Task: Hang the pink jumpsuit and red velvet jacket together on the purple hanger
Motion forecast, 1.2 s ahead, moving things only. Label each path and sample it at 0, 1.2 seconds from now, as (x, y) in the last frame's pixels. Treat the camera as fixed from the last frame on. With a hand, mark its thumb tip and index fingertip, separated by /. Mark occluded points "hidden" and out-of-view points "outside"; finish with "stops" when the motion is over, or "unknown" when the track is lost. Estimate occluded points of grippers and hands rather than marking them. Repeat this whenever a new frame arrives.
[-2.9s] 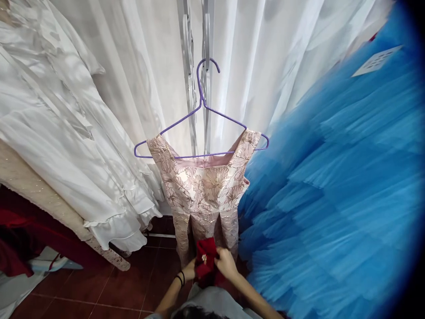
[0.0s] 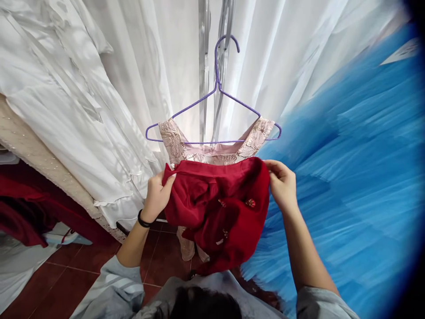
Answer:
red velvet jacket: (219, 208) (95, 189)
left hand: (175, 175)/(176, 175) outside
right hand: (263, 167)/(262, 166) (112, 124)/(104, 122)

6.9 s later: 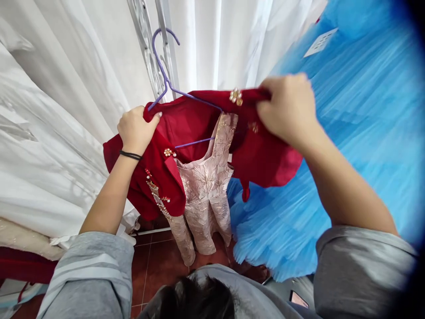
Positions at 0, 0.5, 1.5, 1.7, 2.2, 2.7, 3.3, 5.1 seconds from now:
red velvet jacket: (189, 142) (191, 154) (188, 162) (186, 159) (182, 158) (185, 158) (187, 162) (183, 160)
left hand: (160, 114)/(151, 118) (159, 114)/(149, 118) (186, 151)/(182, 153) (168, 137)/(164, 137) (142, 103)/(143, 108) (168, 126)/(166, 112) (182, 136)/(175, 143) unknown
right hand: (257, 117)/(255, 115) (196, 161)/(192, 151) (246, 181)/(243, 180) (243, 164)/(246, 155) (196, 94)/(194, 80) (206, 150)/(201, 126) (180, 202)/(178, 194) unknown

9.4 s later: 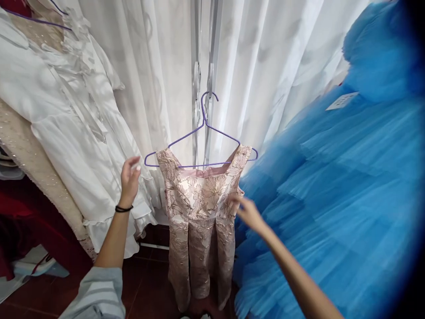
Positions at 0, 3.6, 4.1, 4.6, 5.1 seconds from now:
pink floral jumpsuit: (201, 217) (197, 271) (194, 233) (192, 223) (201, 214)
left hand: (141, 167)/(138, 158) (175, 244)/(170, 252) (140, 198)/(138, 194) (151, 155)/(148, 149) (161, 156)/(157, 154)
right hand: (232, 194)/(228, 189) (222, 249)/(223, 252) (240, 192)/(238, 189) (239, 187)/(248, 184) (256, 165)/(252, 163)

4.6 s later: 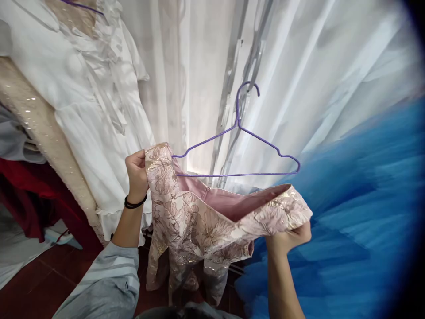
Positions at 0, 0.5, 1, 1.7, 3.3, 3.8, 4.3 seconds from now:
pink floral jumpsuit: (203, 244) (210, 230) (225, 226) (212, 226) stops
purple hanger: (238, 127) (231, 126) (230, 124) (232, 125) stops
left hand: (164, 157)/(161, 148) (175, 157)/(171, 154) (174, 154)/(172, 149) (174, 146)/(177, 146) (182, 234)/(177, 254) unknown
right hand: (268, 210)/(280, 207) (294, 184)/(287, 180) (288, 150)/(287, 154) (286, 170)/(288, 172) (279, 169)/(293, 153) unknown

